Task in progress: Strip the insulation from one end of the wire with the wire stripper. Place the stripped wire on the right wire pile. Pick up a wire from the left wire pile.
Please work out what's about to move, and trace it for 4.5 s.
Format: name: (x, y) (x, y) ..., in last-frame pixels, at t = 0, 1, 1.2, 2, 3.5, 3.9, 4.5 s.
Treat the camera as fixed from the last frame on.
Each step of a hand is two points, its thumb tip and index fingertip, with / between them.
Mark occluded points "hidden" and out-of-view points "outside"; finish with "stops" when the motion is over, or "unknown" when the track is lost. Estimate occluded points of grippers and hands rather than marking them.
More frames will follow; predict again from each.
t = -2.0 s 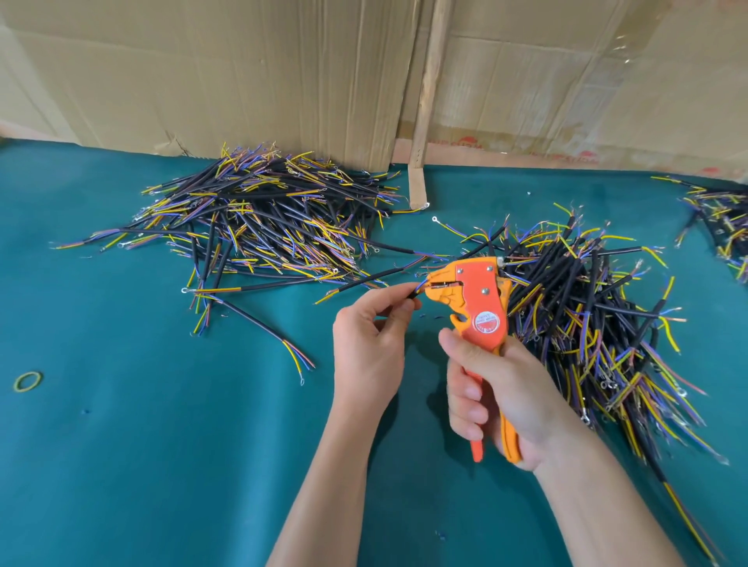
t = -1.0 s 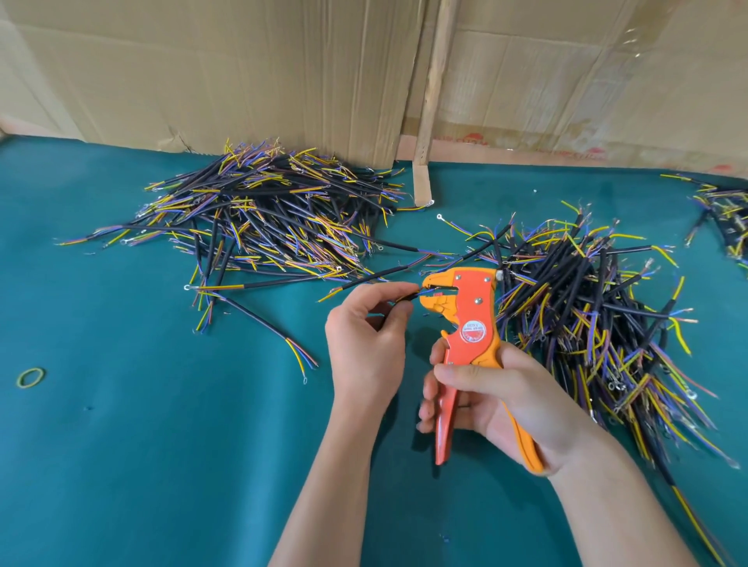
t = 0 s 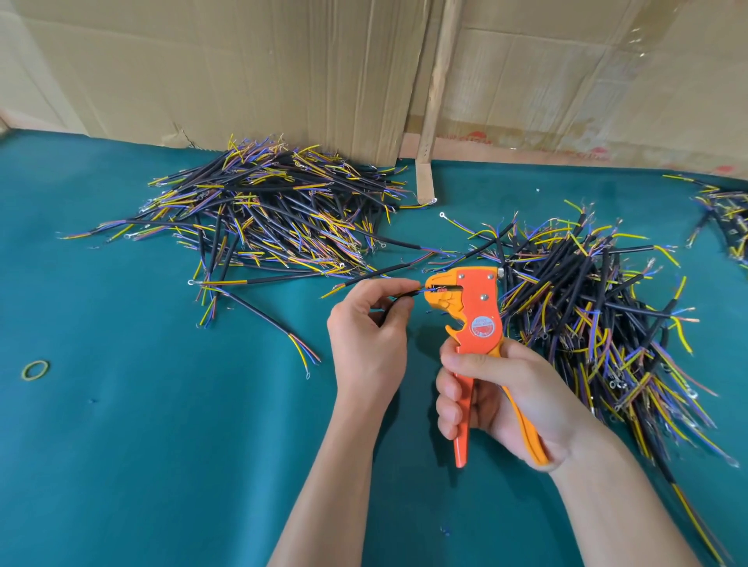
orange and red wire stripper: (482, 337) (484, 332) (490, 325) (494, 315) (513, 311) (538, 306) (581, 298)
black wire with colored leads: hidden hidden hidden hidden (426, 293) (456, 326) (480, 313)
left hand: (405, 303)/(421, 287) (408, 302)/(420, 284) (403, 298)/(404, 276) (394, 194)/(393, 195) (434, 309)/(432, 301) (441, 355)/(446, 346) (462, 365)/(443, 376)
right hand: (436, 362)/(441, 366) (433, 358)/(441, 359) (448, 345)/(439, 334) (461, 342)/(439, 316) (484, 331)/(459, 308) unknown

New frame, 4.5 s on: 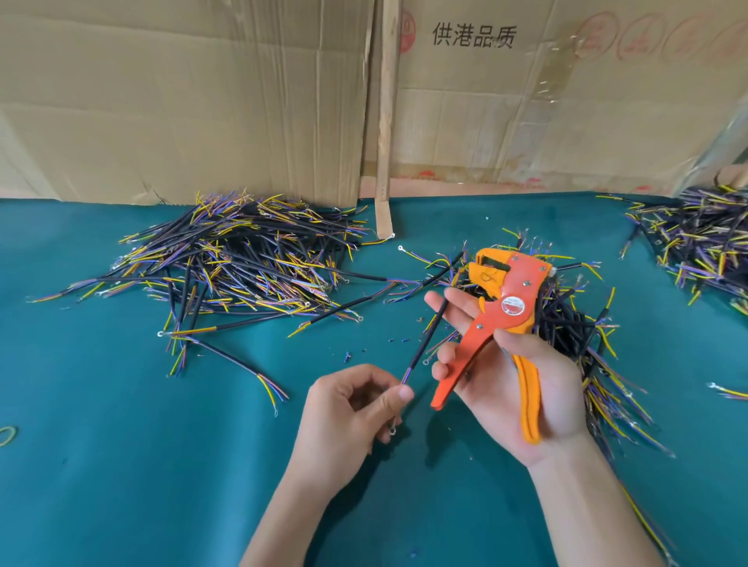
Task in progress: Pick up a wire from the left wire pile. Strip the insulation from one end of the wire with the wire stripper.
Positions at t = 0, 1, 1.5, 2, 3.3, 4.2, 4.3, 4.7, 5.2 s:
orange and red wire stripper: (507, 317) (500, 315) (427, 345) (454, 332) stops
black wire with colored leads: (425, 338) (431, 326) (376, 375) (363, 372) (388, 385) (386, 383) (380, 373) (379, 346) (368, 341)
left hand: (414, 387)/(399, 400) (385, 382)/(405, 388) (367, 324)/(390, 332) (373, 327)/(381, 305) (407, 350)/(406, 318) (408, 344)/(400, 329) (403, 342)/(399, 333) (396, 341)/(391, 295) (390, 341)/(395, 323)
right hand: (484, 328)/(434, 299) (476, 324)/(437, 292) (409, 368)/(364, 343) (426, 361)/(401, 328) (429, 355)/(404, 322) stops

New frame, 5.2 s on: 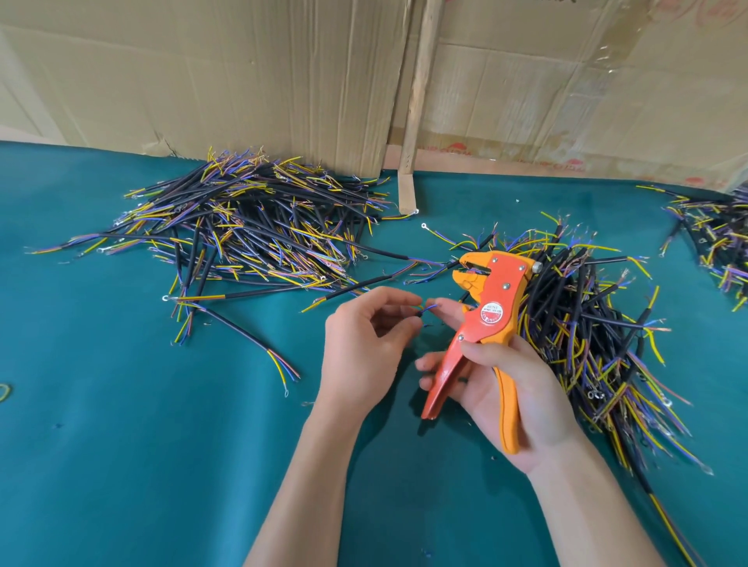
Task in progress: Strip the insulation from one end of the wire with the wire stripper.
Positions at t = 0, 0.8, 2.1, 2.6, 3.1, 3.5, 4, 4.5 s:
orange and red wire stripper: (487, 324) (457, 347) (464, 346) (467, 347) (469, 341) (489, 335) (469, 344) (474, 346)
black wire with colored leads: (389, 324) (369, 312) (368, 312) (370, 313) (372, 311) (366, 313) (373, 322) (373, 321)
left hand: (412, 325)/(421, 307) (401, 308)/(398, 303) (401, 309)/(393, 304) (402, 310)/(395, 305) (401, 309)/(392, 302) (389, 302)/(389, 292) (398, 302)/(391, 288) (398, 304)/(388, 287)
right hand: (458, 345)/(432, 306) (419, 369)/(407, 361) (420, 370)/(424, 375) (420, 381)/(428, 372) (412, 366)/(466, 380) (443, 369)/(437, 349) (430, 381)/(417, 360) (431, 378)/(434, 374)

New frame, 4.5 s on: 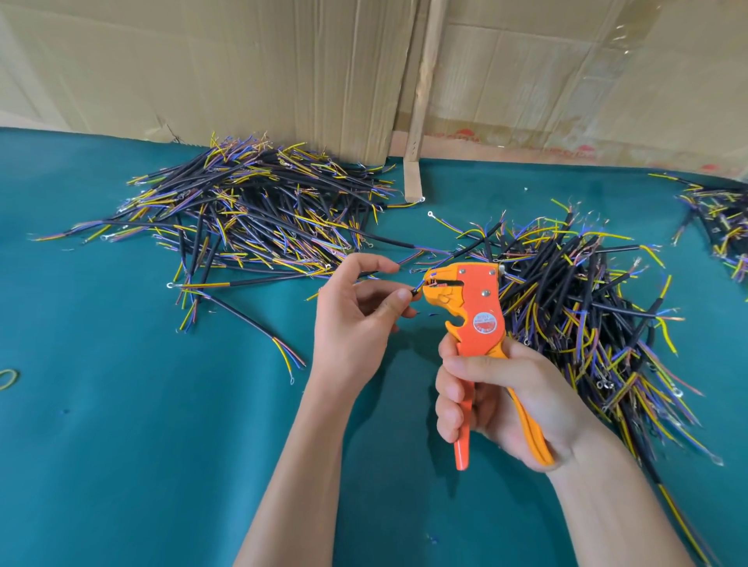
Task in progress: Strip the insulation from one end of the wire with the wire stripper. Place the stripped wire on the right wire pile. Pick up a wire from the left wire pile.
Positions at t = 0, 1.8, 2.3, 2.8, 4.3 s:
orange and red wire stripper: (483, 333) (465, 322) (537, 311) (519, 313) (467, 278)
black wire with colored leads: hidden hidden hidden (313, 172) (371, 314)
left hand: (404, 292)/(395, 275) (467, 219)/(475, 209) (302, 217)/(311, 217) (317, 152)/(323, 158) (382, 279)/(387, 276)
right hand: (438, 366)/(441, 361) (415, 367)/(405, 334) (490, 327)/(485, 298) (473, 326)/(463, 302) (435, 295)/(403, 274)

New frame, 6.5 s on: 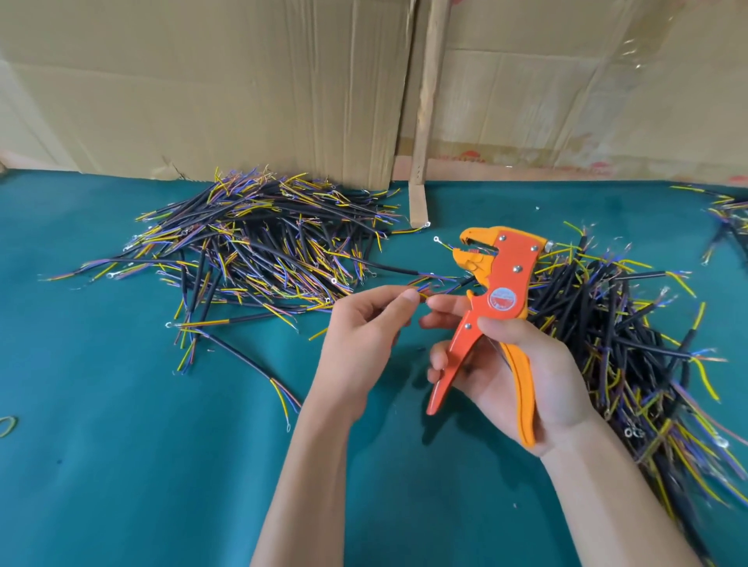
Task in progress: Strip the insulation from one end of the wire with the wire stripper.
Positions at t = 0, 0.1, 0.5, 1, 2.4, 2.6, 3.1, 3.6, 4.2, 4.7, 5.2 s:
orange and red wire stripper: hidden (491, 313) (477, 317) (476, 320) (448, 340) (452, 342) (461, 351) (460, 351) (465, 350) (458, 337) (470, 328)
black wire with colored leads: (386, 341) (384, 342) (379, 356) (362, 335) (356, 329) (359, 331) (359, 329) (361, 327) (363, 326) (355, 328) (350, 313)
left hand: (412, 293)/(424, 316) (414, 293)/(433, 308) (406, 294)/(424, 302) (387, 280)/(408, 295) (380, 299)/(374, 292) (391, 305)/(384, 302) (392, 315)/(386, 310) (391, 319)/(383, 310) (393, 321)/(387, 311) (382, 317)/(385, 308) (374, 299)/(373, 289)

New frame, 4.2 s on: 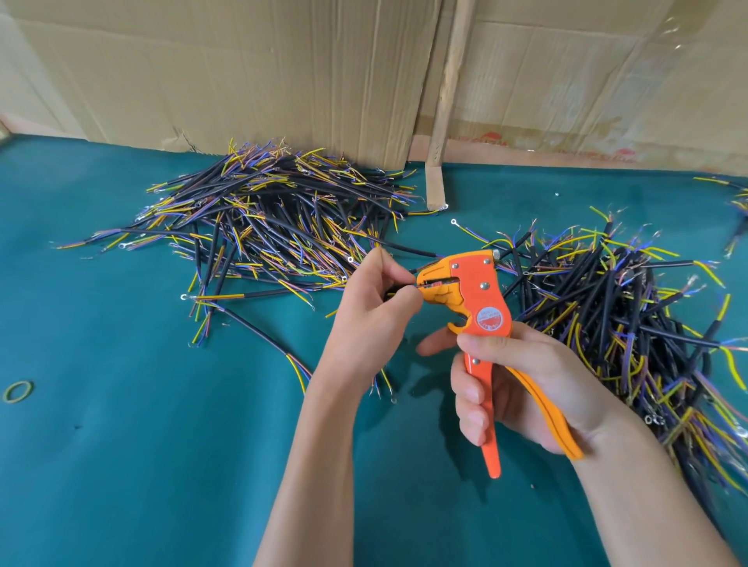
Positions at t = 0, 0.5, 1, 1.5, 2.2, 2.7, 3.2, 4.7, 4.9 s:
orange and red wire stripper: (490, 331) (485, 317) (498, 308) (468, 319) (466, 324) (475, 325) (480, 326) hidden (477, 315)
black wire with colored leads: (385, 304) (376, 306) (369, 291) (368, 293) (375, 297) (377, 300) (376, 301) hidden hidden
left hand: (416, 300)/(409, 289) (404, 295)/(407, 286) (394, 278)/(394, 268) (397, 273)/(387, 275) (405, 283)/(396, 282) (409, 288)/(401, 286) (410, 292)/(400, 291) unknown
right hand: (444, 336)/(439, 365) (432, 328)/(422, 346) (458, 334)/(451, 322) (435, 322)/(408, 325) (422, 347)/(423, 347) (428, 349)/(433, 350) (433, 349)/(441, 354) unknown

